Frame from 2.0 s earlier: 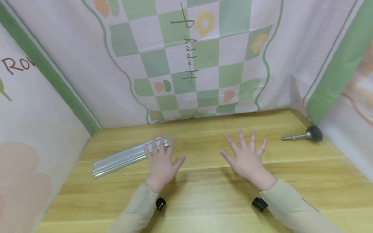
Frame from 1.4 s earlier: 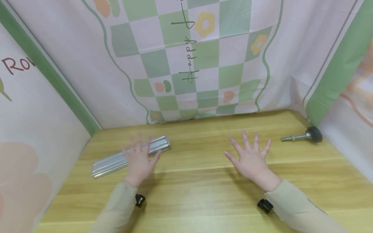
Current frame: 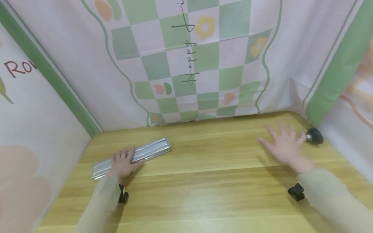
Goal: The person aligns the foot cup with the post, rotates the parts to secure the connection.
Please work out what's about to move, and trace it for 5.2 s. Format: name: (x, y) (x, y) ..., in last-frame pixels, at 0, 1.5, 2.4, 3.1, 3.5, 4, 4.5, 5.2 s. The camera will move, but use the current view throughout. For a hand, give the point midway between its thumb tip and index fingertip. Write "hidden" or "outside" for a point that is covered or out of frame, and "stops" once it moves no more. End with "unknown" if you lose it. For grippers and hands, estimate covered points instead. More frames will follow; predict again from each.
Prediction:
silver aluminum post: (132, 159) (132, 159) hidden (132, 159) (132, 158) (132, 159) (133, 161) (141, 155)
black foot cup with threaded bolt: (308, 137) (302, 140) (303, 140) (284, 138) (272, 146) (259, 160) (256, 166) (256, 161)
right hand: (270, 131) (306, 138) (309, 143) (289, 140) (277, 149) (263, 162) (258, 167) (260, 163)

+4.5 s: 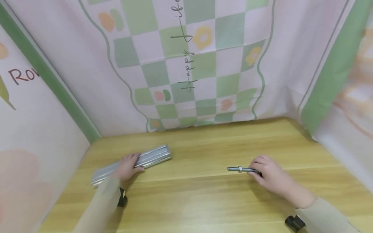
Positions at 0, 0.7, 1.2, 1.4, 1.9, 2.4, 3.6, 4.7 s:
silver aluminum post: (132, 166) (140, 160) (148, 161) (152, 161) (162, 158) (174, 152) stops
black foot cup with threaded bolt: (252, 170) (251, 165) (247, 161) (245, 159) (241, 157) (240, 154) (232, 156) (224, 119)
left hand: (151, 160) (157, 159) (162, 160) (164, 161) (170, 159) (182, 149) (181, 145) (182, 146)
right hand: (254, 171) (256, 167) (252, 163) (250, 162) (246, 159) (244, 157) (235, 157) (226, 120)

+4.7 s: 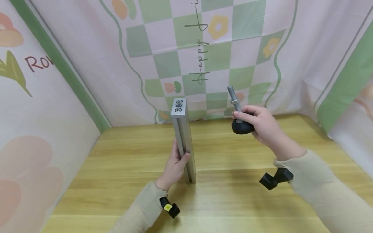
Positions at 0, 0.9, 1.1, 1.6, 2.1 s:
black foot cup with threaded bolt: (239, 114) (237, 128) (238, 131) (237, 114) (218, 80)
right hand: (241, 114) (247, 117) (246, 119) (243, 98) (232, 56)

